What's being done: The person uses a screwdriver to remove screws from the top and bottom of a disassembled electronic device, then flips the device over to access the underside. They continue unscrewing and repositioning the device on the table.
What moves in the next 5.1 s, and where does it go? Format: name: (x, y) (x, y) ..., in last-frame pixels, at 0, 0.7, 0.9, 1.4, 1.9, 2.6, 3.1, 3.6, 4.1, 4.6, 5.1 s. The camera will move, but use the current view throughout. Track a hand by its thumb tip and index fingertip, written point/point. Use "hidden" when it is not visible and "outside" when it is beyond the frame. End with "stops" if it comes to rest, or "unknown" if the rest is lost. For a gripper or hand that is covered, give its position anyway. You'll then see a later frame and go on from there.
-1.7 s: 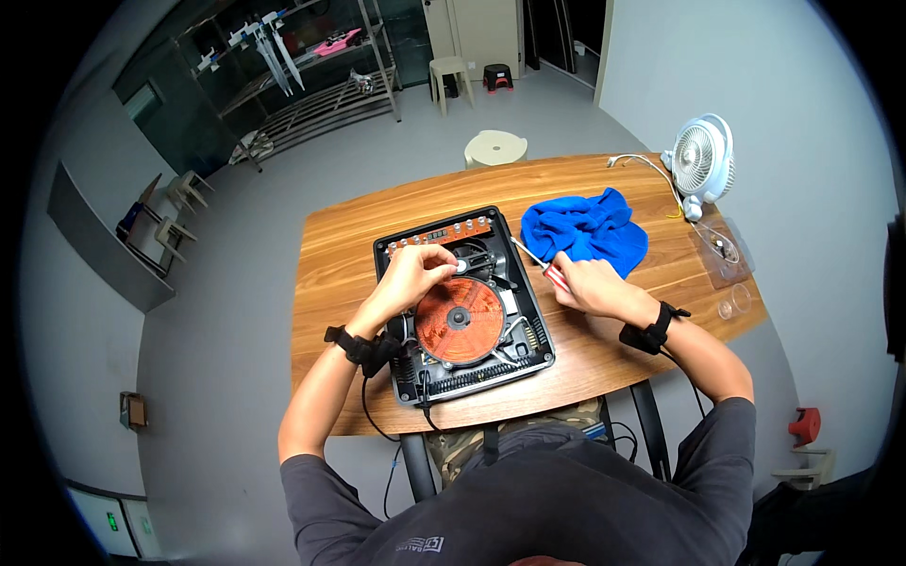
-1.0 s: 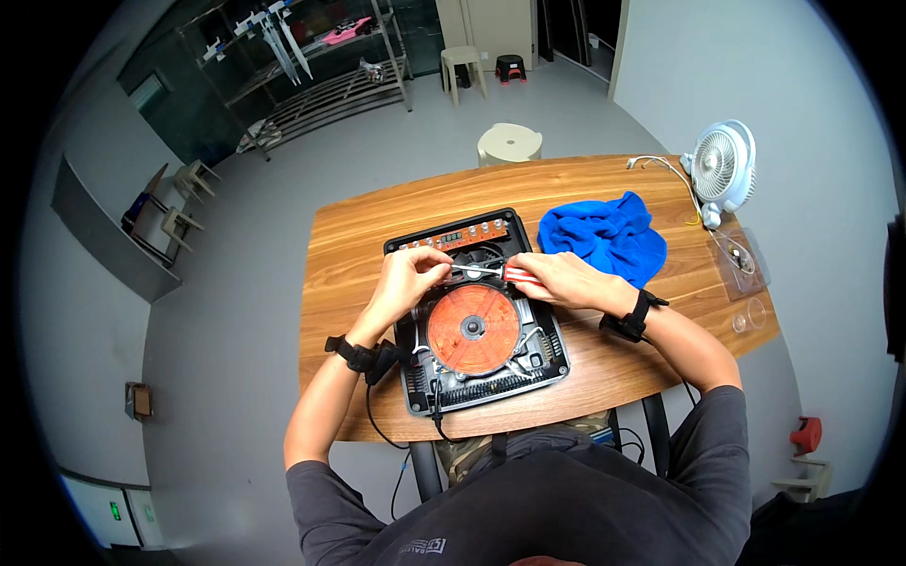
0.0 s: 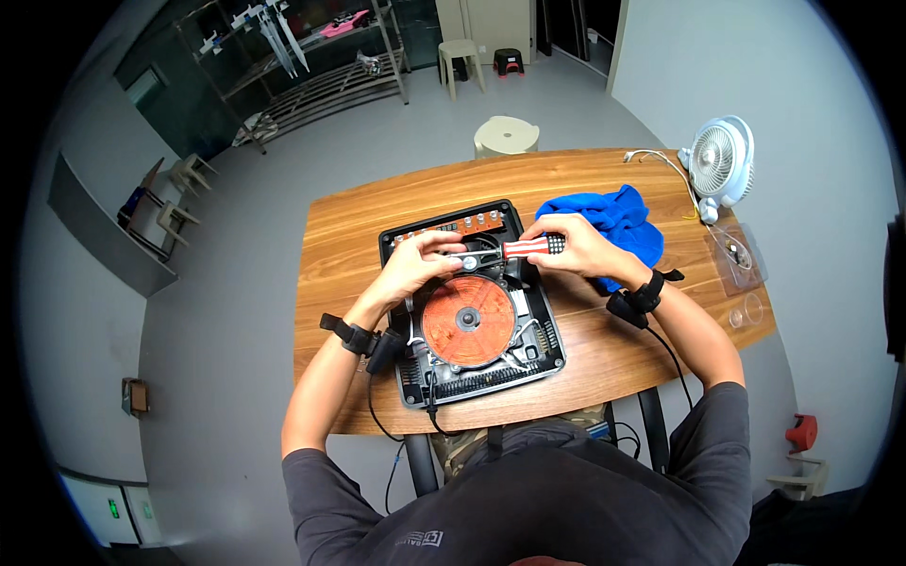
red and white handled screwdriver: (512, 249) (541, 195) (527, 194) (517, 195) (513, 197) (504, 198) (500, 189) (502, 189) (504, 188) (503, 193) (502, 196)
right hand: (534, 261)/(526, 242) (554, 192)/(551, 170) (534, 187)/(538, 167) (519, 186)/(526, 169) (513, 189)/(521, 171) (488, 178)/(500, 167) (483, 162)/(503, 157) (481, 159)/(504, 152) (490, 164)/(502, 151) (495, 172)/(491, 160) (498, 174)/(497, 157)

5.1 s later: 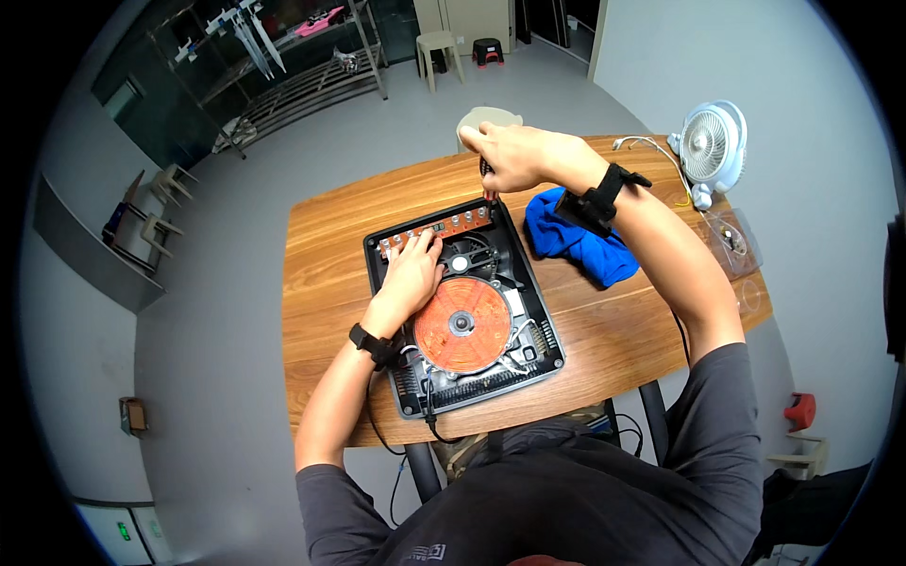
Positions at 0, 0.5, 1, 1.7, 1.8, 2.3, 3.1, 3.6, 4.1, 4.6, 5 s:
left hand: (439, 269)/(438, 241) (438, 269)/(437, 241) (438, 269)/(437, 241) (438, 271)/(436, 242) (438, 270)/(436, 241) (438, 271)/(436, 241) (438, 270)/(437, 241) (433, 263)/(432, 240) (347, 257)/(350, 249) (366, 255)/(366, 251) (361, 252)/(364, 250)
right hand: (484, 170)/(482, 152) (475, 166)/(477, 147) (476, 167)/(490, 163) (476, 173)/(484, 156) (479, 173)/(481, 155) (485, 172)/(487, 159) (487, 177)/(485, 164) (491, 182)/(495, 177) (489, 186)/(502, 175) (483, 185)/(500, 181) (484, 178)/(495, 180)

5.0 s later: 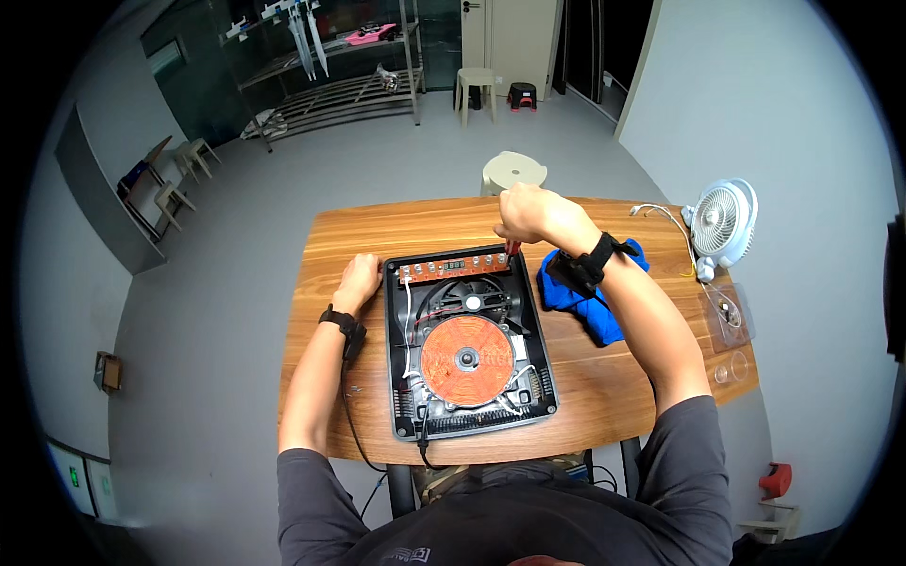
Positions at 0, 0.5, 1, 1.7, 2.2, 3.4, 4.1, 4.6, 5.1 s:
red and white handled screwdriver: (512, 248) (516, 248) (524, 245) (481, 239) (478, 243) (487, 242) (534, 225) (527, 228) (519, 228)
left hand: (377, 271)/(379, 270) (375, 269)/(374, 269) (404, 273)/(403, 267) (422, 264)/(426, 261) (422, 264)/(425, 258) (424, 262)/(429, 260) (461, 307)/(462, 282) (456, 311)/(454, 297) (455, 312)/(452, 299)
right hand: (511, 225)/(520, 229) (510, 229)/(525, 229) (511, 228)/(534, 238) (496, 234)/(498, 221) (498, 237)/(498, 224) (509, 231)/(510, 229) (545, 215)/(552, 207) (533, 221)/(536, 208) (521, 223)/(526, 208)

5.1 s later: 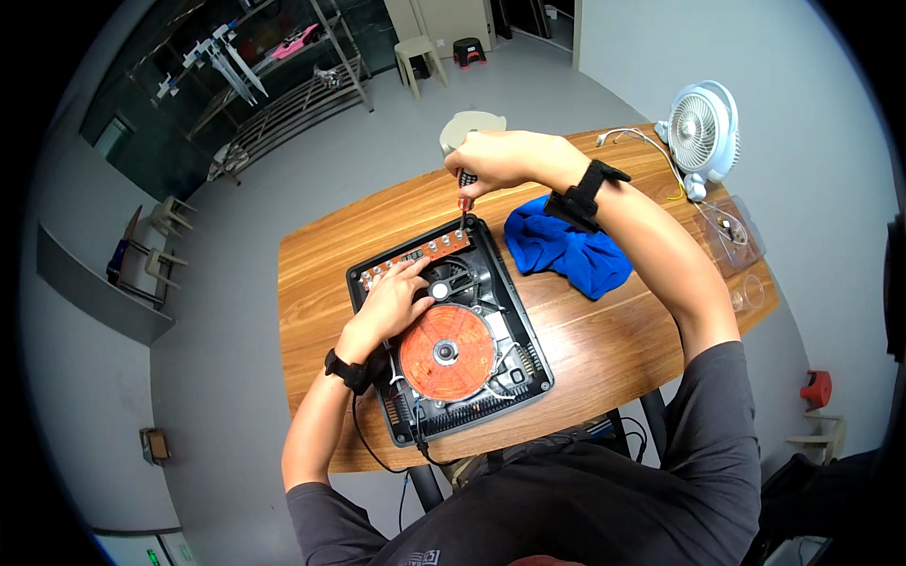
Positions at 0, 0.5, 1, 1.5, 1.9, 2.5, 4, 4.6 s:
right hand: (464, 194)/(468, 175) (445, 180)/(446, 167) (436, 171)/(449, 164) (437, 181)/(452, 164) (435, 178)/(442, 172) (447, 185)/(448, 167) (447, 182)/(437, 171) (449, 190)/(447, 173)

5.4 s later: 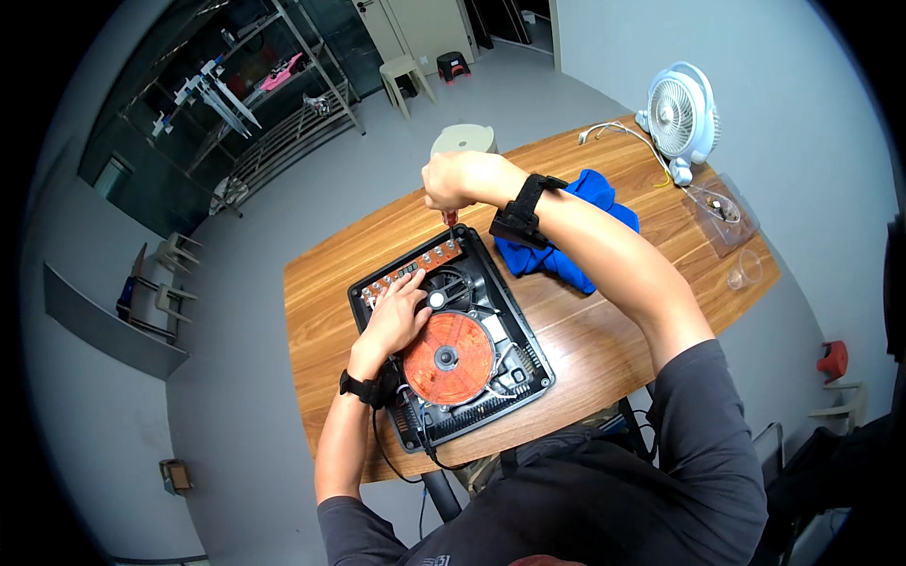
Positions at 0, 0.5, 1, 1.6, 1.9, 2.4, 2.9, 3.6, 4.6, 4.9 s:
red and white handled screwdriver: (450, 218) (447, 218) (451, 222) (432, 217) (442, 255) (540, 285) (561, 291) (562, 292) (538, 298) (538, 298)
left hand: (429, 311)/(424, 298) (428, 311)/(423, 298) (429, 311)/(424, 298) (429, 299)/(429, 275) (454, 283)/(456, 256) (537, 318)/(544, 296) (519, 352)/(521, 325) (390, 366)/(375, 362) (393, 371)/(384, 377) (392, 371)/(383, 377)
right hand: (430, 207)/(450, 202) (431, 211)/(446, 206) (439, 216)/(455, 204) (437, 215)/(450, 199) (451, 250)/(466, 234) (549, 308)/(559, 282) (567, 312)/(581, 294) (570, 311)/(593, 294) (523, 316)/(536, 317) (527, 316)/(529, 314)

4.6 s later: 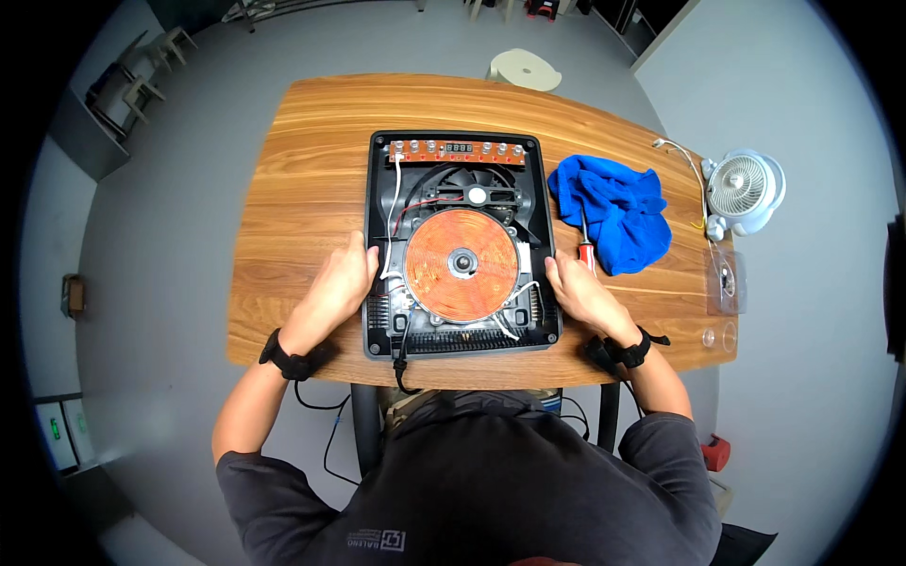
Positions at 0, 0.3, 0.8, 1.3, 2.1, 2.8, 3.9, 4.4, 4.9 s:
black induction cooker base with copper coil: (462, 245) (461, 246) (464, 244) (533, 246) (532, 252) (515, 238) (354, 197) (359, 205) (447, 207)
left hand: (375, 249)/(358, 251) (374, 249)/(357, 251) (373, 249)/(359, 250) (374, 240)/(357, 240) (502, 281)/(495, 254) (600, 272)/(562, 208) (333, 223)/(326, 160) (297, 223)/(303, 180) (352, 234)/(355, 189)
right hand: (545, 261)/(550, 268) (543, 262)/(541, 261) (549, 263)/(546, 252) (615, 283)/(605, 270) (612, 275)/(606, 267) (631, 214)/(611, 239) (426, 234)/(426, 247) (427, 227)/(418, 242) (528, 240)/(528, 217)

